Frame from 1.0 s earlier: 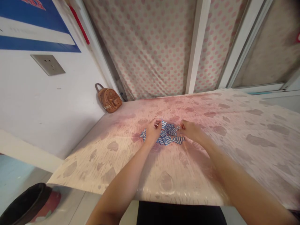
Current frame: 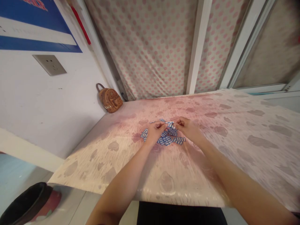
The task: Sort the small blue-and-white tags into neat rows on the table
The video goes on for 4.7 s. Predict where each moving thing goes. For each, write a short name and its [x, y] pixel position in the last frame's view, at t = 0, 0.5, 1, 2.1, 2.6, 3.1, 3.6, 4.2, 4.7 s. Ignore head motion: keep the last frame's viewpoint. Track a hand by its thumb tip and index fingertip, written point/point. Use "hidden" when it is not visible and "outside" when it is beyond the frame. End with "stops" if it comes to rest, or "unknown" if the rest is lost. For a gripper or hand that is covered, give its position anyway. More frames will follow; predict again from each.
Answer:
stack of blue-and-white tags: [170, 124] [170, 125] [171, 126] [168, 123] [164, 122] [166, 124] [168, 126] stops
left hand: [168, 124]/[168, 127] [167, 124]/[168, 126] [169, 126]/[170, 128] [164, 123]/[165, 125] [160, 122]/[162, 124] [162, 124]/[164, 125] [167, 125]/[168, 126] stops
right hand: [175, 125]/[175, 125] [176, 124]/[177, 126] [175, 125]/[176, 126] [178, 124]/[175, 124] [176, 130]/[177, 129] [174, 124]/[171, 126] [174, 125]/[174, 126] [171, 128]/[169, 119] [172, 126]/[168, 121]

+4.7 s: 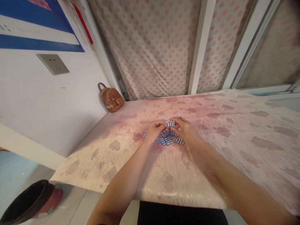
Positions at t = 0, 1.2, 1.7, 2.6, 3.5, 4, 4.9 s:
stack of blue-and-white tags: [171, 124] [171, 125] [171, 126] [167, 123] [163, 121] stops
left hand: [168, 123]/[168, 125] [166, 125]/[168, 126] [169, 125]/[169, 126] [164, 123]/[165, 124] [160, 121]/[162, 122] stops
right hand: [174, 126]/[170, 121] [177, 124]/[176, 123] [176, 125]/[175, 123] [178, 125]/[174, 122] [178, 131]/[172, 130] [176, 134]/[175, 133] [173, 133]/[172, 131]

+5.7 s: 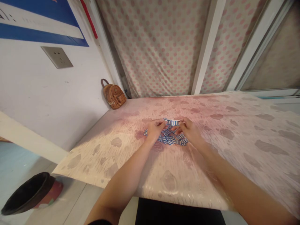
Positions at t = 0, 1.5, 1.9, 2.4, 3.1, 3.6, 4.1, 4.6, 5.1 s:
stack of blue-and-white tags: [170, 122] [172, 123] [167, 120] [161, 116] [162, 118] [172, 122] [172, 123] [174, 123] [166, 119]
left hand: [166, 122]/[168, 123] [169, 123]/[170, 124] [164, 121]/[165, 121] [158, 116]/[159, 118] [159, 118]/[162, 120] [168, 122]/[169, 124] [170, 123]/[171, 124] [170, 123]/[171, 124] [164, 119]/[165, 121]
right hand: [178, 122]/[178, 123] [176, 126]/[174, 119] [186, 130]/[188, 129] [188, 128]/[186, 126] [178, 124]/[177, 124] [177, 124]/[177, 125] [178, 124]/[179, 126] [176, 125]/[176, 120] [181, 123]/[176, 118]

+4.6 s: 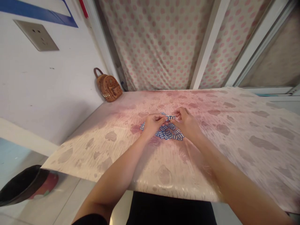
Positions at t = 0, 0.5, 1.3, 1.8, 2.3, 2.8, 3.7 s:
stack of blue-and-white tags: [171, 117] [164, 113] [158, 110] [165, 114] [169, 116] stops
left hand: [168, 117]/[169, 119] [162, 113]/[162, 115] [155, 110]/[156, 110] [162, 114]/[163, 115] [166, 116]/[168, 117] [167, 116]/[168, 118] [163, 116]/[163, 117]
right hand: [173, 120]/[174, 114] [178, 117]/[174, 113] [165, 127]/[167, 127] [172, 117]/[174, 119] [172, 117]/[174, 119] [172, 116]/[177, 116] [174, 115]/[174, 118]

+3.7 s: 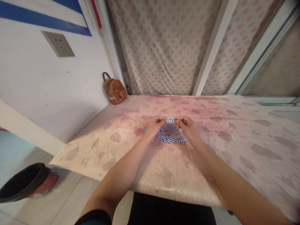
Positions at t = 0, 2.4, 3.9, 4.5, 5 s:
stack of blue-and-white tags: [171, 121] [165, 108] stops
stack of blue-and-white tags: hidden [157, 119] [175, 119] [175, 120] [184, 117]
left hand: [166, 120]/[166, 121] [156, 119]/[154, 119] [173, 118]/[173, 120] [175, 119]/[175, 121] [162, 115]/[160, 118]

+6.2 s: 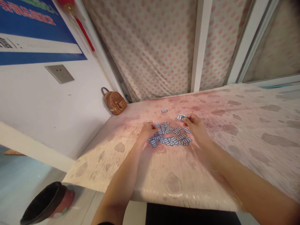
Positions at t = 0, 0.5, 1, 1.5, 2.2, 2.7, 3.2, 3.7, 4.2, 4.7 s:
stack of blue-and-white tags: [181, 117] [179, 119] [171, 123] [171, 123] [172, 124] [171, 123] [171, 124] [159, 119] [156, 120] [160, 122]
small blue-and-white tag: hidden hidden hidden hidden hidden hidden hidden hidden [170, 134] [174, 124]
left hand: [158, 130]/[156, 130] [158, 127]/[156, 127] [166, 125]/[163, 127] [170, 125]/[167, 126] [171, 125]/[170, 126] [171, 124]/[169, 126] [170, 124]/[169, 126] [157, 119]/[157, 121] [154, 120]/[154, 122] [157, 122]/[158, 123]
right hand: [182, 117]/[184, 120] [180, 119]/[182, 122] [174, 124]/[175, 126] [174, 123]/[176, 126] [174, 124]/[176, 126] [174, 124]/[175, 122] [173, 125]/[174, 127] [178, 123]/[176, 124] [171, 133]/[167, 134] [175, 127]/[176, 127]

